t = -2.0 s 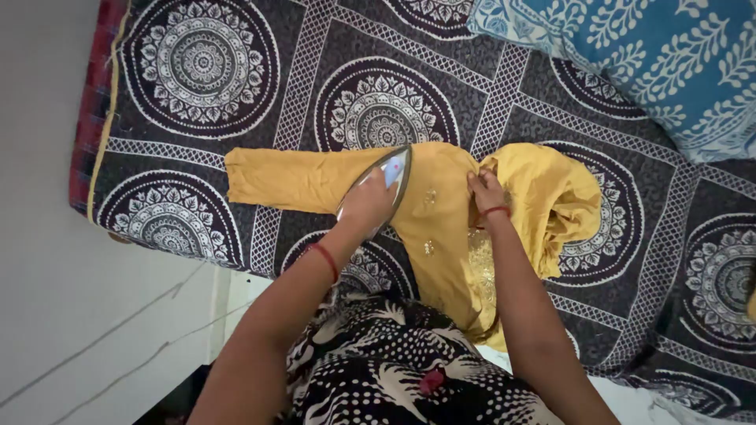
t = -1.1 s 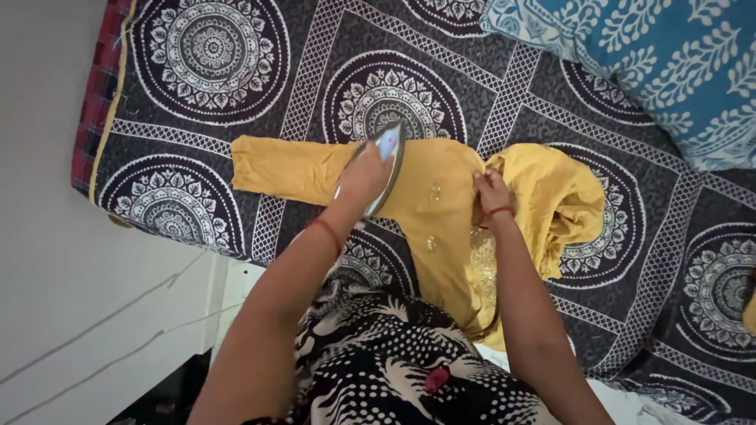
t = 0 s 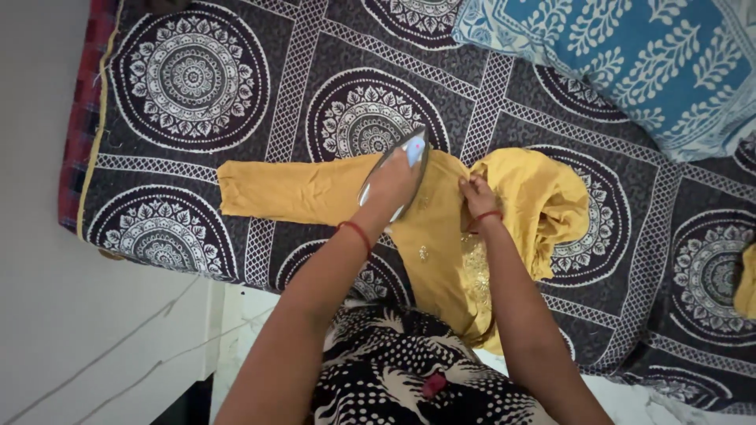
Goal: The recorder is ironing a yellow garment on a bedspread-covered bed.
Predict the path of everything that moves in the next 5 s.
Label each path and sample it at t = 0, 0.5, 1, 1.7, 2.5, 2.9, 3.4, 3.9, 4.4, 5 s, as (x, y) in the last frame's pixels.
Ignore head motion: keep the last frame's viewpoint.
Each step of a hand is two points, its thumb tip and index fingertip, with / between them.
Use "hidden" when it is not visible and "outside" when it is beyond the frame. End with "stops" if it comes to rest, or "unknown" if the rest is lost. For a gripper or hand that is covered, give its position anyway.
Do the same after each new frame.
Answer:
steel iron with light blue handle: (397, 175) (394, 175) (370, 190) (351, 180) (339, 212) (339, 205) (348, 214) (331, 225) (348, 244) (368, 236)
yellow embroidered long-sleeved garment: (448, 217) (444, 214) (444, 214) (446, 210) (430, 223) (430, 223) (412, 233) (396, 232) (402, 236) (401, 240)
left hand: (419, 162)/(400, 160) (417, 161)/(398, 160) (388, 174)/(371, 171) (365, 161)/(348, 162) (354, 189)/(341, 191) (327, 194)/(316, 193) (225, 200)/(218, 201) (204, 212)/(207, 195) (208, 213)/(212, 206) (202, 204)/(198, 193)
right hand: (461, 179)/(460, 182) (458, 179)/(458, 180) (457, 177)/(458, 181) (461, 176)/(461, 174) (381, 213)/(387, 181) (391, 184)/(394, 176) (348, 209)/(355, 214) (333, 229)/(345, 216) (352, 253)/(366, 241) (378, 252)/(376, 231)

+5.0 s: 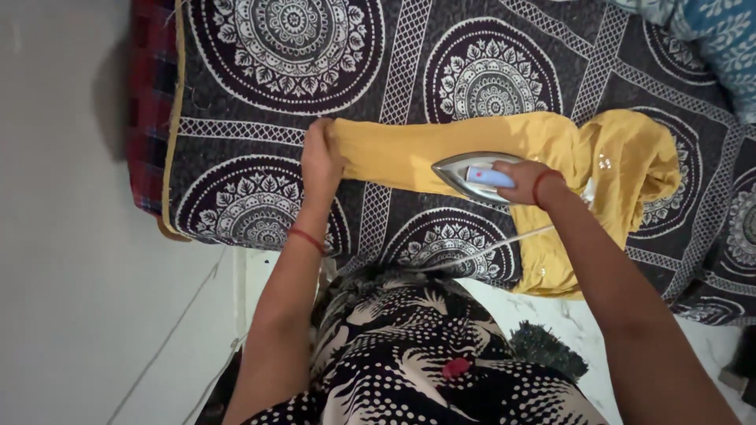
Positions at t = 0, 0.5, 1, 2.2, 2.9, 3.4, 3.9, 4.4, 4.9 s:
steel iron with light blue handle: (487, 177) (485, 178) (487, 179) (434, 181) (414, 184) stops
yellow embroidered long-sleeved garment: (558, 181) (563, 186) (569, 185) (566, 189) (568, 198) (568, 198) (566, 198) (560, 195) (561, 204)
left hand: (331, 134)/(327, 122) (355, 172)/(344, 169) (346, 185)/(339, 179) (351, 199)/(350, 144) (348, 202)/(354, 146) (343, 169)/(351, 145) (357, 157)/(356, 134) (347, 146)/(344, 142) (356, 151)/(355, 143)
right hand: (499, 194)/(495, 172) (503, 193)/(494, 175) (504, 198)/(495, 182) (450, 196)/(440, 182) (429, 199)/(421, 185) (421, 201)/(413, 184) (421, 203)/(411, 187) stops

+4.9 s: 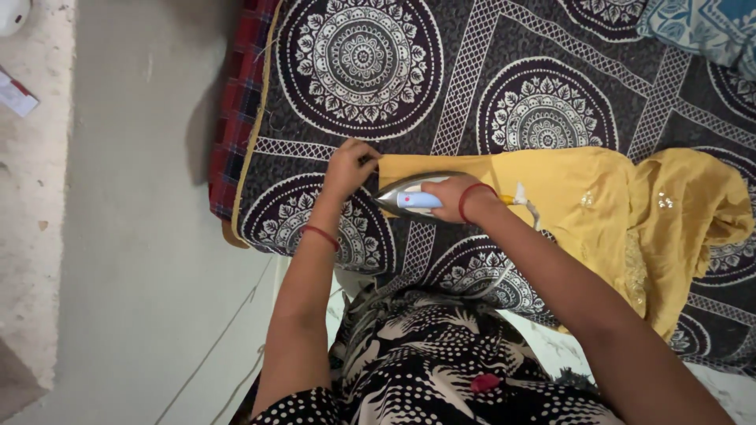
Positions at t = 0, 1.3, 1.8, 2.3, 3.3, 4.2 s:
steel iron with light blue handle: (428, 196) (419, 196) (416, 187) (447, 187) (506, 195) (485, 198)
yellow embroidered long-sleeved garment: (602, 214) (602, 214) (602, 214) (602, 214) (602, 214) (614, 226)
left hand: (376, 161)/(375, 155) (360, 144)/(359, 144) (355, 143)/(354, 142) (353, 143)/(353, 145) (399, 148)/(388, 141) (403, 152)/(391, 154)
right hand: (434, 213)/(426, 196) (426, 208)/(418, 190) (423, 196)/(421, 182) (459, 197)/(457, 180) (512, 208)/(512, 191) (479, 187)/(487, 186)

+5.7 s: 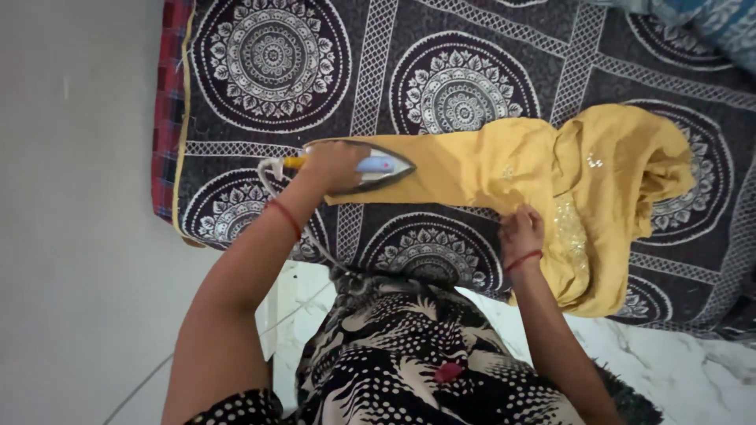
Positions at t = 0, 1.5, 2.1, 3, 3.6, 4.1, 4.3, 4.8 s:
steel iron with light blue handle: (358, 166) (340, 160) (407, 181) (410, 165) (417, 184) (416, 189) (403, 200) (357, 182)
yellow embroidered long-sleeved garment: (528, 189) (513, 193) (514, 190) (507, 192) (509, 195) (501, 185) (502, 192) (472, 196)
left hand: (359, 171)/(363, 157) (335, 155)/(341, 146) (410, 180)/(414, 174) (418, 163)/(418, 151) (422, 187)/(425, 177) (420, 194)/(423, 186) (407, 201)/(411, 195) (357, 184)/(361, 174)
right hand: (522, 208)/(524, 206) (509, 130)/(509, 127) (515, 129)/(510, 125) (510, 124)/(513, 114) (513, 117)/(517, 111) (515, 118)/(516, 110) (505, 126)/(510, 111) (429, 187)/(439, 151)

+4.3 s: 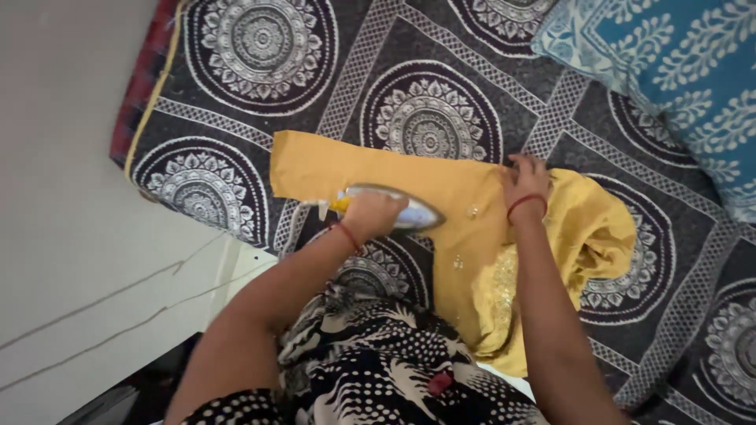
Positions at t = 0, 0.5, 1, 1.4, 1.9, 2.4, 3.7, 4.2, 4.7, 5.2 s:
steel iron with light blue handle: (391, 209) (351, 178) (301, 133) (320, 190) (305, 168) (328, 158) (307, 144) (336, 205) (364, 185) (327, 151)
yellow embroidered long-sleeved garment: (490, 229) (418, 223) stops
left hand: (394, 211)/(399, 207) (351, 180)/(357, 172) (300, 122)/(307, 113) (321, 188)/(332, 180) (308, 168)/(314, 162) (331, 157)/(338, 149) (303, 138)/(311, 126) (337, 206)/(347, 202) (367, 187)/(373, 179) (324, 146)/(334, 137)
right hand: (503, 169)/(512, 157) (416, 204)/(436, 173) (414, 203)/(433, 173) (411, 201)/(432, 174) (417, 202)/(445, 184) (430, 220)/(460, 207) (473, 229)/(461, 221) (470, 235)/(455, 229) (468, 233)/(456, 228) (477, 230)/(465, 226)

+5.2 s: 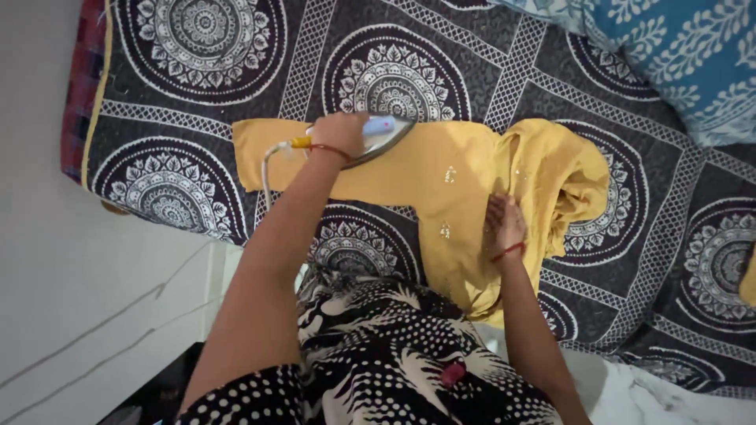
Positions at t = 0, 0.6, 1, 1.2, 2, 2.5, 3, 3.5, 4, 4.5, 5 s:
steel iron with light blue handle: (360, 138) (309, 150) (310, 176) (292, 141) (293, 134) (324, 186) outside outside outside hidden hidden
left hand: (358, 133)/(365, 123) (299, 143)/(302, 140) (304, 172)/(315, 160) (284, 132)/(288, 130) (293, 123)/(297, 118) (327, 189)/(333, 180) (49, 188)/outside outside outside (257, 145)/(251, 119) (278, 135)/(270, 125)
right hand: (513, 198)/(498, 196) (415, 186)/(427, 150) (412, 188)/(424, 154) (410, 188)/(423, 153) (431, 204)/(442, 171) (445, 192)/(462, 163) (447, 178)/(464, 155) (408, 193)/(423, 164) (470, 186)/(483, 167) (468, 169)/(490, 145) (484, 163)/(497, 153)

